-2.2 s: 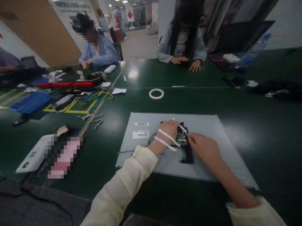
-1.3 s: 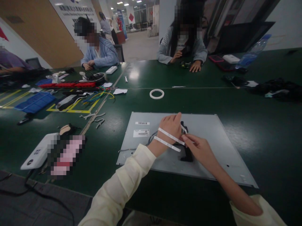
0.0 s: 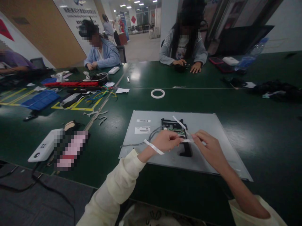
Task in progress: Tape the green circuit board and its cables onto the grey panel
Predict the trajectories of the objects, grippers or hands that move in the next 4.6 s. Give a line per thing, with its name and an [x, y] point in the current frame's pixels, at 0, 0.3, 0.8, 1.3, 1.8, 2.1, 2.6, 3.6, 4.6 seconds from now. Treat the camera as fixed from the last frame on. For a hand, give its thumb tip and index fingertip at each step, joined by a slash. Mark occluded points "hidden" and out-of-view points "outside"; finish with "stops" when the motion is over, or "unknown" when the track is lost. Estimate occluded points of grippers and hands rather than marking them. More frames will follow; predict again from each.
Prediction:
white tape strip: [186, 141] [188, 146] [187, 145] [186, 147] [185, 144] [186, 143] [187, 147] stops
white tape strip: [154, 147] [156, 152] [158, 154] [159, 156] [160, 159] [161, 160] [163, 161] [169, 164] [164, 164]
left hand: [185, 140]/[177, 147] [189, 148]/[182, 153] [185, 145]/[184, 152] [185, 147]/[186, 153] [183, 145]/[179, 149] [183, 144]/[181, 144] [183, 144]/[179, 149] [182, 145]/[178, 144] [174, 147]/[172, 148]
right hand: [191, 136]/[194, 144] [199, 133]/[193, 129] [189, 144]/[192, 153] [192, 147]/[191, 153] [195, 146]/[187, 145] [196, 146]/[189, 137] [191, 144]/[195, 151] [192, 145]/[197, 149] [179, 164]/[177, 164]

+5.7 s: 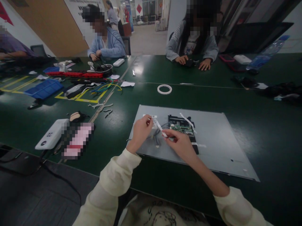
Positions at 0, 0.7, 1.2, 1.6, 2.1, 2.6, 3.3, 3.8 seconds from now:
left hand: [152, 121]/[152, 120] [156, 121]/[156, 119] [155, 120]/[157, 119] [156, 120]/[158, 117] [161, 127]/[162, 117] [161, 130]/[166, 127] [163, 132]/[164, 123] [155, 123]/[157, 118]
right hand: [166, 138]/[162, 132] [167, 141]/[162, 138] [165, 140]/[163, 139] [166, 137]/[162, 135] [166, 137]/[162, 136] [166, 136]/[163, 137] [162, 146]/[161, 145] [157, 159]/[153, 145]

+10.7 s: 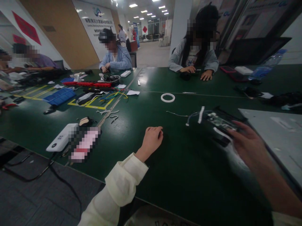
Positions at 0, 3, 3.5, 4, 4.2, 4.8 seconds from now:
green circuit board in black frame with cables: [220, 123] [175, 129] stops
white tape strip: [223, 134] [184, 144] stops
white tape strip: [201, 115] [157, 127] stops
white tape strip: hidden hidden hidden [244, 121] [182, 126] [174, 134]

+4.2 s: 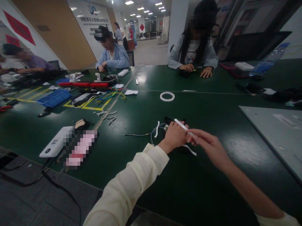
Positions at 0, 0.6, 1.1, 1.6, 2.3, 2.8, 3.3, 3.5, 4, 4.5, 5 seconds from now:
grey metal panel: [284, 136] [284, 136] [284, 136] [286, 134] [285, 135] [269, 146] [253, 147] [253, 148] [255, 150] [262, 155] [268, 160]
green circuit board in black frame with cables: [176, 130] [176, 130] [176, 130] [176, 130] [176, 130] [178, 133] stops
white tape strip: [184, 127] [176, 135] [173, 131] [167, 127] [166, 126] [166, 126] [165, 126] [164, 125] [165, 126] [166, 130] [159, 133]
left hand: [191, 132]/[187, 129] [190, 131]/[187, 129] [187, 134]/[186, 126] [177, 137]/[180, 129] [174, 139]/[179, 128] [173, 140]/[179, 129] [171, 140]/[177, 131] [171, 139]/[177, 130] [172, 138]/[177, 129] [175, 142]/[179, 131] [174, 142]/[177, 131]
right hand: [194, 136]/[187, 132] [184, 143]/[178, 136] [196, 136]/[195, 125] [252, 135]/[257, 130] [256, 135]/[254, 132] [223, 136]/[217, 131] [207, 140]/[199, 136] [206, 142]/[198, 137] [204, 143]/[196, 139] stops

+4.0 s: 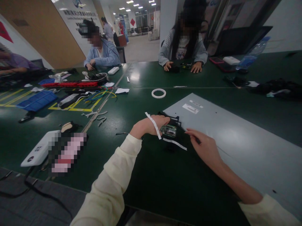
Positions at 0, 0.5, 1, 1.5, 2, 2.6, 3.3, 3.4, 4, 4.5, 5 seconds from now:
grey metal panel: [237, 142] [242, 146] [247, 150] [248, 150] [247, 151] [230, 149] stops
green circuit board in black frame with cables: [168, 130] [169, 132] [168, 131] [170, 120] [170, 120] [167, 123] [166, 126] [166, 126] [165, 123] stops
white tape strip: [176, 143] [176, 144] [177, 144] [185, 134] [181, 134] [177, 137] [177, 139] [178, 138] [181, 140] [178, 139] [177, 137]
white tape strip: [154, 124] [156, 127] [150, 131] [144, 124] [149, 124] [147, 125] [151, 127] [151, 126] [152, 133] [156, 135] [158, 137]
left hand: [162, 135]/[167, 126] [165, 139]/[169, 127] [164, 139]/[166, 128] [166, 130]/[168, 115] [166, 129]/[169, 116] [164, 131]/[166, 119] [164, 134]/[167, 123] [164, 134]/[166, 123] [174, 133]/[176, 131] [171, 135]/[168, 138] [175, 137]/[168, 139]
right hand: [193, 137]/[186, 134] [192, 137]/[185, 134] [193, 138]/[186, 135] [192, 138]/[186, 134] [192, 138]/[185, 134] [188, 140]/[181, 135] [187, 139]/[184, 136] [187, 139]/[185, 136] [188, 141]/[186, 137] [184, 139]/[182, 135] [180, 137]/[179, 132]

